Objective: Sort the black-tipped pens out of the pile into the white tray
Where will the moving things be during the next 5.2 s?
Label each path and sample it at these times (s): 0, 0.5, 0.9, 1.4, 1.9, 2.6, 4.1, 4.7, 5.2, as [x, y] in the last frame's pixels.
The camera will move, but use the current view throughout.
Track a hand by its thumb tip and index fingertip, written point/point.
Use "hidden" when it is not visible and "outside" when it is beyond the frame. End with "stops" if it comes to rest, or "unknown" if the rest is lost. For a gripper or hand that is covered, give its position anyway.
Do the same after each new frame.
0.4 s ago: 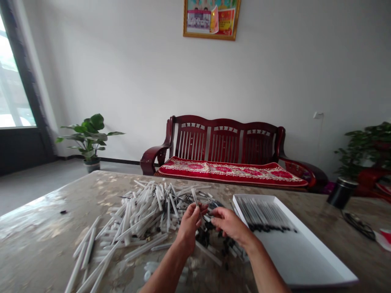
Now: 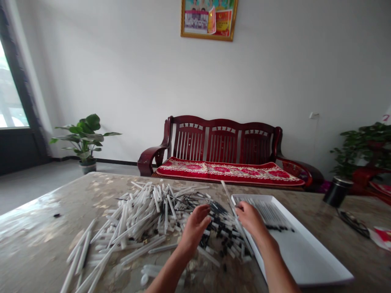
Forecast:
translucent black-tipped pen: [230, 199] [246, 216] hidden hidden hidden hidden hidden hidden hidden
pile of small black and clear pen parts: [217, 221] [220, 222] [207, 225] [211, 219] [205, 211] [204, 212] [199, 206] stops
left hand: [211, 216]/[211, 208] [220, 247]/[222, 225] [202, 209]/[203, 197] [178, 272]/[189, 241] [161, 237]/[177, 224] [175, 208]/[172, 205] [189, 208]/[188, 212] [189, 208]/[186, 211] [187, 205]/[185, 208]
right hand: [237, 210]/[234, 212] [255, 216]/[253, 219] [215, 231]/[209, 216] [194, 237]/[189, 229] [217, 225]/[212, 224] [212, 222]/[206, 217] [226, 211]/[221, 207] [207, 209]/[204, 209] [210, 206]/[206, 207]

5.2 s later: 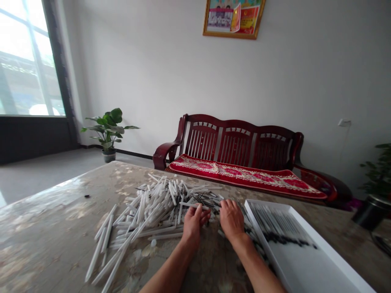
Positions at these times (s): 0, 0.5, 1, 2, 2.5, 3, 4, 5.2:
translucent black-tipped pen: [195, 206] [197, 209] [203, 211] [203, 210] [206, 212] [207, 213] [211, 214] [212, 213]
left hand: [203, 203]/[200, 206] [203, 204]/[201, 208] [213, 209]/[209, 213] [210, 209]/[206, 210] [213, 211]/[209, 211] [215, 212]/[211, 212] [218, 215]/[213, 215] [221, 216]/[219, 214]
right hand: [224, 207]/[220, 208] [225, 218]/[218, 215] [225, 216]/[224, 207] [224, 218]/[221, 217] [222, 213]/[220, 212] [221, 213]/[219, 216] [224, 212]/[220, 222] [226, 209]/[228, 227]

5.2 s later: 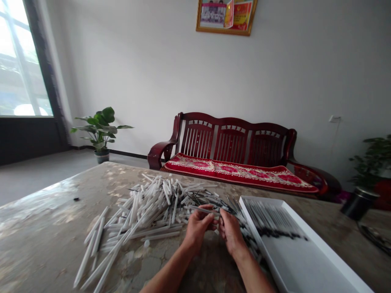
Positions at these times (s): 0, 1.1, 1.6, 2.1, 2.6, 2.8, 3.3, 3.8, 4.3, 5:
translucent black-tipped pen: [206, 211] [201, 207] [204, 208] [207, 207] [203, 206] [210, 209] [244, 198] [256, 213] hidden hidden
left hand: [215, 213]/[213, 211] [203, 205]/[199, 205] [205, 206]/[201, 206] [208, 208]/[205, 207] [202, 205]/[199, 205] [208, 208]/[206, 207] [214, 213]/[210, 210] [211, 212]/[208, 211] [208, 216]/[209, 214] [208, 213]/[210, 224]
right hand: [220, 207]/[223, 225] [222, 212]/[218, 209] [219, 207]/[219, 208] [220, 208]/[222, 208] [218, 209]/[213, 204] [211, 211]/[210, 208] [243, 192]/[242, 196] [254, 207]/[256, 211] [239, 213]/[238, 214] [215, 221]/[213, 224]

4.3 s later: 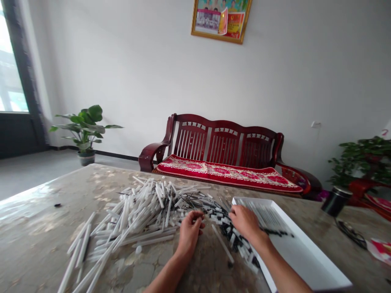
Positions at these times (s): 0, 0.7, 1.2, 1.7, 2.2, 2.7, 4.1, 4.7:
translucent black-tipped pen: hidden hidden [181, 212] [181, 213] [183, 213] [193, 215] [196, 214] [198, 214]
left hand: [203, 218]/[203, 216] [202, 215]/[204, 226] [185, 210]/[186, 213] [184, 209]/[185, 213] [187, 208]/[187, 212] [196, 212]/[194, 214] [197, 212]/[195, 213] [199, 212]/[197, 213]
right hand: [232, 214]/[231, 215] [209, 223]/[207, 226] [195, 207]/[197, 201] [212, 229]/[208, 227] [213, 230]/[214, 231] [220, 210]/[219, 212] [218, 218]/[216, 217] [216, 217]/[214, 214]

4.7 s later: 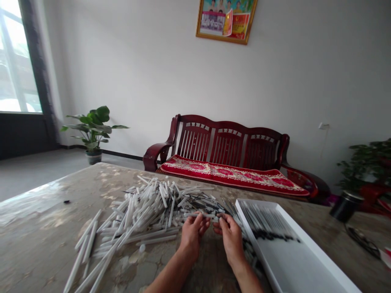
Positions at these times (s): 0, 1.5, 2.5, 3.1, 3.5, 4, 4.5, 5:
translucent black-tipped pen: [200, 215] [205, 217] [206, 218] [205, 218] [206, 219] [210, 221] [211, 235] [204, 217]
left hand: [202, 213]/[200, 214] [208, 213]/[203, 214] [209, 215]/[205, 216] [209, 215]/[204, 216] [209, 215]/[205, 216] [211, 216]/[214, 218] [214, 218]/[213, 223] [208, 214]/[204, 217]
right hand: [219, 218]/[217, 216] [222, 217]/[218, 226] [222, 217]/[218, 228] [220, 217]/[217, 228] [221, 216]/[218, 230] [225, 216]/[226, 228] [227, 216]/[225, 221] [243, 244]/[233, 240]

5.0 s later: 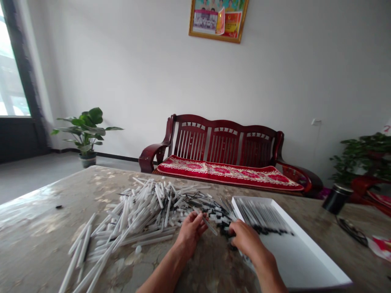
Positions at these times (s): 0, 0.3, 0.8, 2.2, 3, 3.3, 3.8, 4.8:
translucent black-tipped pen: [200, 216] [199, 216] [203, 216] [211, 216] [235, 199] [251, 203] [250, 214] hidden
right hand: [239, 240]/[230, 237] [226, 228]/[221, 225] [219, 223]/[213, 219] [212, 215]/[212, 213] [228, 204]/[226, 208] [250, 210]/[249, 212] [256, 215]/[255, 219] [256, 213]/[254, 213]

